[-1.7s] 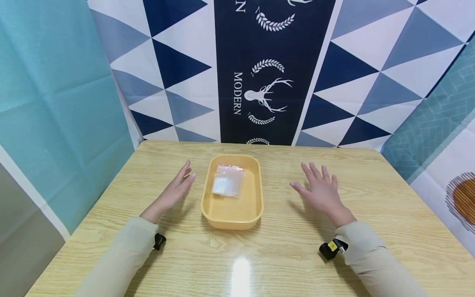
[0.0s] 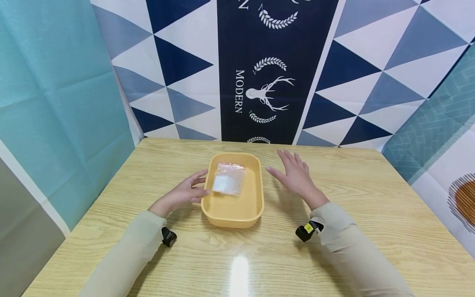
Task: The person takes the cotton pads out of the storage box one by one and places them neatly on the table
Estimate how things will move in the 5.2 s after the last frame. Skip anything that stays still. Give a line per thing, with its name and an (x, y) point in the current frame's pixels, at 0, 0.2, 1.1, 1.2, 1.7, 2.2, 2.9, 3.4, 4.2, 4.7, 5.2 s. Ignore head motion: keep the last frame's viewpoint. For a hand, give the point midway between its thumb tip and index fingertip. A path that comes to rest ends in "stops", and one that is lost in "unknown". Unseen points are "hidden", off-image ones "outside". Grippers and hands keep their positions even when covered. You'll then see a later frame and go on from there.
cotton pad in clear zip bag: (229, 179) (229, 179) (229, 179) (229, 179) (229, 179) (229, 179) (229, 179) (229, 179) (226, 180) (227, 174) (230, 168)
right hand: (281, 158) (277, 156) (263, 148) (261, 147) (251, 145) (241, 143) (230, 154) (225, 171) (228, 184) (229, 178) (231, 172)

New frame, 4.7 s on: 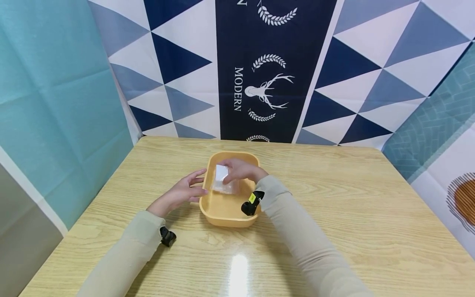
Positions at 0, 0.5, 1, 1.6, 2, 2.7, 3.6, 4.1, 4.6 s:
cotton pad in clear zip bag: (226, 172) (228, 167) (234, 166) (248, 168) (261, 172) (281, 174) (285, 173) (281, 177) (280, 180)
right hand: (228, 176) (230, 170) (234, 168) (246, 169) (259, 173) (280, 174) (289, 175) (285, 180) (282, 185)

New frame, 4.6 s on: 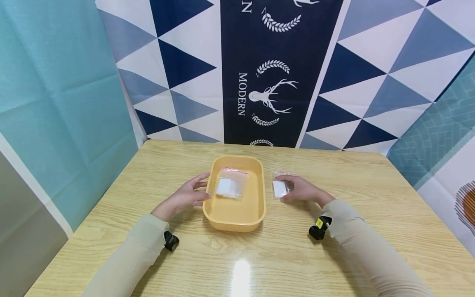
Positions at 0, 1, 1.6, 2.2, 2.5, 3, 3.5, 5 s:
right hand: (286, 189) (285, 181) (275, 168) (259, 161) (251, 157) (237, 154) (232, 158) (232, 185)

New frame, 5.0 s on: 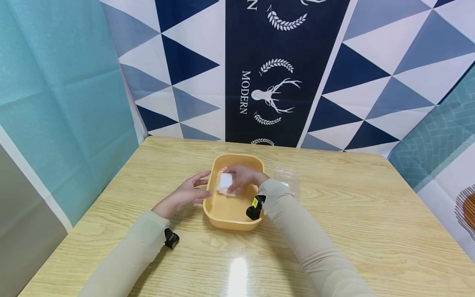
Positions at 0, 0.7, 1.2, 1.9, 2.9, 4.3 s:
cotton pad in clear zip bag: (229, 180) (231, 169) (235, 161) (252, 164) (281, 188) (288, 222)
right hand: (233, 184) (234, 173) (238, 164) (253, 167) (281, 192) (292, 227)

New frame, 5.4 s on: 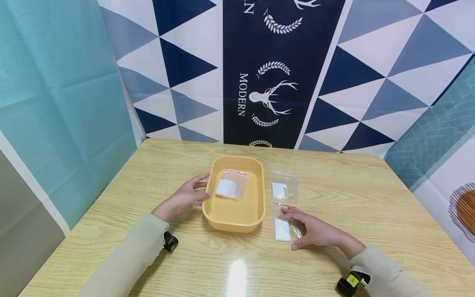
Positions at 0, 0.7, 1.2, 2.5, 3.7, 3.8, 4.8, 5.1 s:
right hand: (293, 233) (294, 212) (290, 194) (264, 167) (241, 154) (240, 154) (230, 174) (230, 184)

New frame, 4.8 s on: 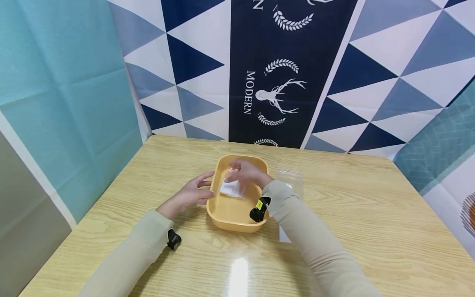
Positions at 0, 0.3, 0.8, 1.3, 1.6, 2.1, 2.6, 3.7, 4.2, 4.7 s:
cotton pad in clear zip bag: (234, 186) (234, 186) (232, 183) (234, 177) (235, 172) (240, 166) (245, 168) (278, 197) (303, 206) (324, 210)
right hand: (235, 173) (235, 183) (237, 187) (239, 181) (238, 175) (242, 167) (247, 170) (279, 196) (304, 206) (326, 209)

